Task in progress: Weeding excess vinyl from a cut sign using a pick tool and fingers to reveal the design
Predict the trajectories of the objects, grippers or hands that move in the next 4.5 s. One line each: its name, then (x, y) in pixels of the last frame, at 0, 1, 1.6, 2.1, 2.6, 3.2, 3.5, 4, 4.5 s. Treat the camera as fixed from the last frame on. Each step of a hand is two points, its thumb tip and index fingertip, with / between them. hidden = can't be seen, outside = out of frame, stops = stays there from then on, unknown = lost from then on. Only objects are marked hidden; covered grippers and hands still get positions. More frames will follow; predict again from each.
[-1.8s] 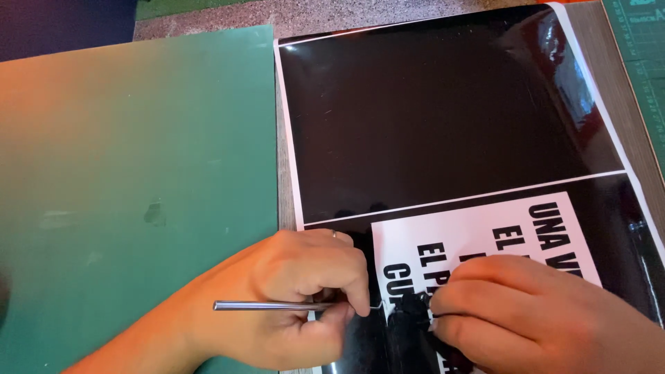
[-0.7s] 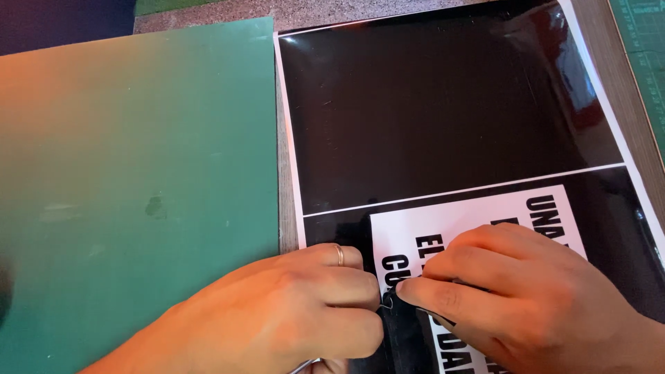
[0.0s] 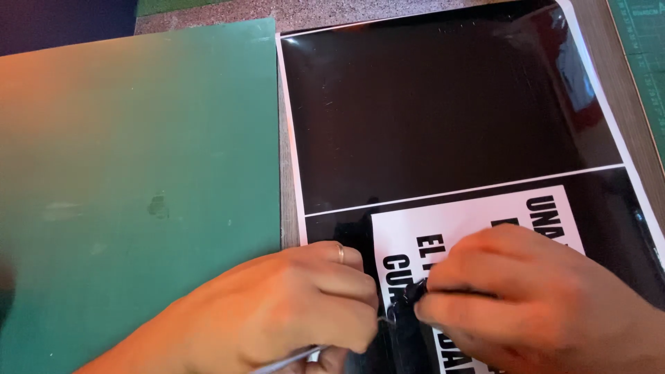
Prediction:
metal weeding pick: (310, 351) (288, 344) (301, 361) (310, 373) (309, 370) (307, 373) (309, 371) (310, 368) (309, 314)
crumpled strip of excess black vinyl: (415, 293) (411, 293) (413, 288) (410, 294) (416, 304) (415, 304) (433, 306) (423, 299) (420, 297)
left hand: (348, 340)/(324, 353) (348, 343)/(320, 349) (383, 353)/(321, 364) (382, 354)/(322, 358) (365, 353)/(313, 362) (386, 363)/(322, 362) (368, 340)/(323, 358) (365, 337)/(325, 357) (349, 299)/(376, 309)
right hand: (450, 315)/(426, 310) (443, 330)/(417, 309) (436, 321)/(419, 302) (446, 314)/(425, 302) (455, 319)/(439, 317) (459, 344)/(430, 322) (452, 315)/(421, 288) (441, 314)/(411, 280) (453, 305)/(442, 314)

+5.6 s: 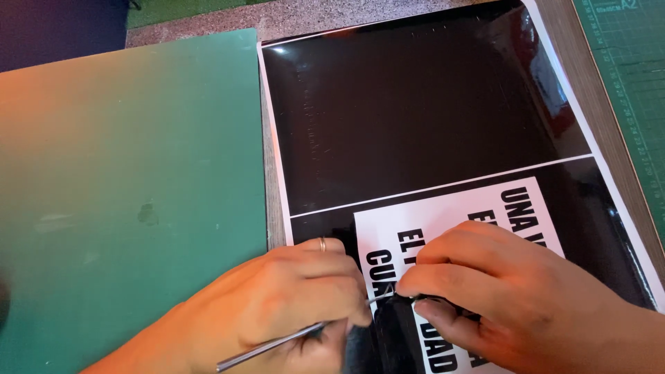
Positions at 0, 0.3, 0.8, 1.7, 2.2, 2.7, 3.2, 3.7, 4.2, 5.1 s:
metal weeding pick: (306, 331) (313, 336) (318, 334) (286, 355) (289, 353) (290, 354) (287, 356) (288, 353) (288, 353) (286, 322)
crumpled strip of excess black vinyl: (418, 298) (421, 297) (423, 296) (395, 299) (404, 321) (411, 297) (412, 285) (413, 285) (410, 291) (401, 300)
left hand: (346, 303)/(358, 324) (357, 305)/(364, 329) (344, 305)/(371, 325) (313, 333)/(301, 350) (310, 326)/(303, 345) (311, 331)/(306, 346) (308, 332)/(292, 344) (304, 334)/(293, 344) (306, 335)/(298, 344) (317, 312)/(328, 325)
right hand: (423, 305)/(405, 292) (420, 310)/(396, 284) (427, 300)/(399, 281) (411, 316)/(414, 314) (417, 310)/(388, 299) (412, 301)/(399, 314) (403, 303)/(390, 301) (401, 302)/(394, 303) (404, 295)/(403, 311) (424, 324)/(407, 315)

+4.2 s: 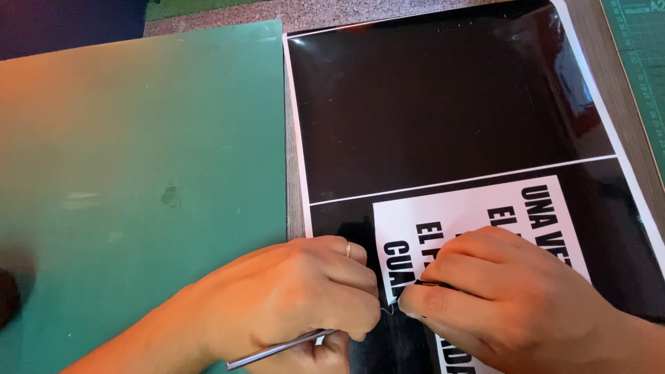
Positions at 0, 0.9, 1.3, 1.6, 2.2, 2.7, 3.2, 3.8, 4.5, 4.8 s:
metal weeding pick: (311, 336) (309, 306) (299, 337) (311, 349) (313, 345) (317, 344) (308, 325) (313, 321) (315, 319) (317, 308)
crumpled strip of excess black vinyl: (428, 284) (418, 293) (430, 279) (433, 276) (432, 276) (426, 279) (419, 296) (419, 296) (419, 298) (425, 300)
left hand: (328, 320)/(321, 327) (338, 298)/(350, 310) (349, 324)/(322, 334) (355, 335)/(318, 338) (349, 326)/(321, 332) (343, 317)/(326, 327) (338, 322)/(348, 336) (347, 314)/(354, 326) (339, 314)/(355, 325) (353, 301)/(365, 307)
right hand: (423, 288)/(421, 304) (441, 317)/(423, 308) (422, 305)/(404, 295) (420, 304)/(405, 293) (417, 297)/(410, 294) (422, 296)/(418, 299) (447, 318)/(428, 315) (443, 315)/(426, 311) (446, 311)/(442, 318) (456, 337)/(446, 325)

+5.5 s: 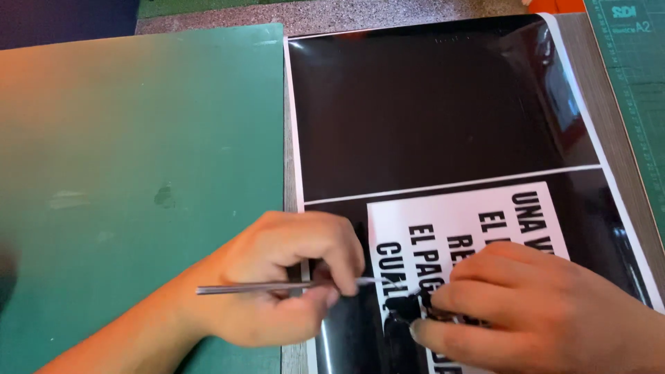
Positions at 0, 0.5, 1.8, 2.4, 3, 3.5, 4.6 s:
metal weeding pick: (291, 286) outside (332, 334) (329, 327) (331, 327) (331, 334) (323, 342)
crumpled strip of excess black vinyl: (414, 303) (451, 306) (424, 287) (430, 280) (428, 272) (432, 255) (434, 269)
left hand: (324, 291)/(350, 293) outside (355, 327)/(381, 336) (346, 326)/(379, 334) (350, 324)/(377, 334) (350, 331)/(377, 342) (347, 337)/(371, 352)
right hand: (442, 344)/(424, 329) (437, 330)/(404, 335) (424, 313)/(427, 263) (423, 324)/(427, 240) (431, 325)/(425, 236) (429, 327)/(425, 197) (433, 332)/(429, 222)

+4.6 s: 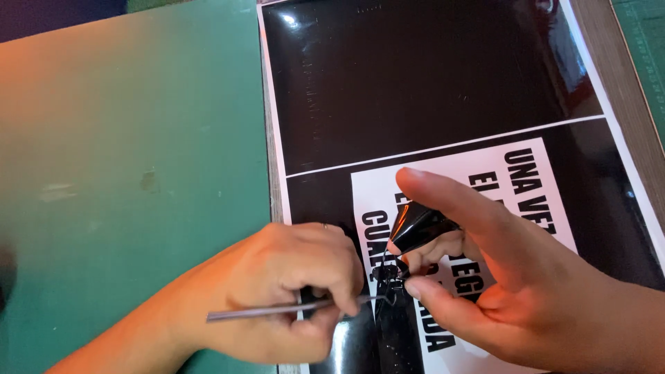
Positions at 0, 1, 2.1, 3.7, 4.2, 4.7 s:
metal weeding pick: (301, 306) (297, 349) (291, 350) (283, 302) (285, 301) (278, 291)
crumpled strip of excess black vinyl: (416, 230) (410, 233) (405, 245) hidden (439, 309) (417, 256)
left hand: (327, 302)/(349, 314) (331, 311)/(300, 338) (323, 310)/(297, 341) (331, 290)/(328, 302) (317, 283)/(328, 294) (300, 283)/(313, 288)
right hand: (419, 295)/(406, 179) (415, 293)/(394, 193) (413, 292)/(391, 212) unknown

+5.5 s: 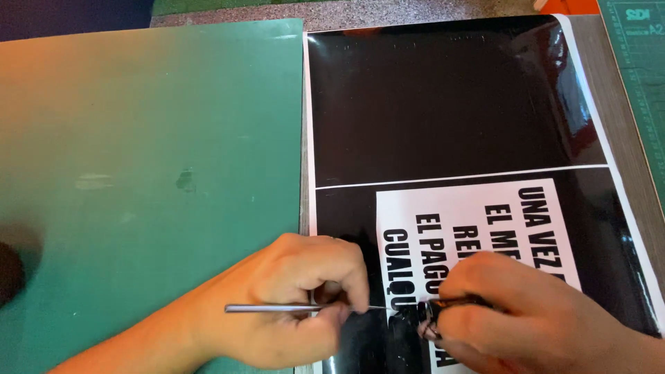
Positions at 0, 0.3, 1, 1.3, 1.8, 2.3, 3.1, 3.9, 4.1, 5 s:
metal weeding pick: (310, 308) (306, 346) (311, 362) (310, 363) (310, 361) (314, 355) (316, 325) (312, 357) (312, 364) (315, 365)
crumpled strip of excess black vinyl: (432, 312) (436, 294) (434, 293) (447, 302) (423, 306) (416, 309) (419, 310) (416, 308) (417, 308) (418, 319)
left hand: (336, 306)/(349, 313) (344, 338)/(336, 351) (347, 349)/(321, 355) (345, 338)/(320, 354) (350, 331)/(327, 347) (350, 330)/(331, 349) (342, 316)/(361, 329) (355, 362)/(340, 369) (353, 360)/(327, 367) (359, 351)/(330, 356)
right hand: (441, 337)/(455, 339) (433, 325)/(470, 329) (444, 293)/(409, 305) (447, 305)/(406, 305) (436, 318)/(420, 316) (442, 325)/(426, 325) (456, 333)/(434, 325) (445, 327)/(429, 323) (446, 330)/(429, 324) (453, 339)/(435, 329)

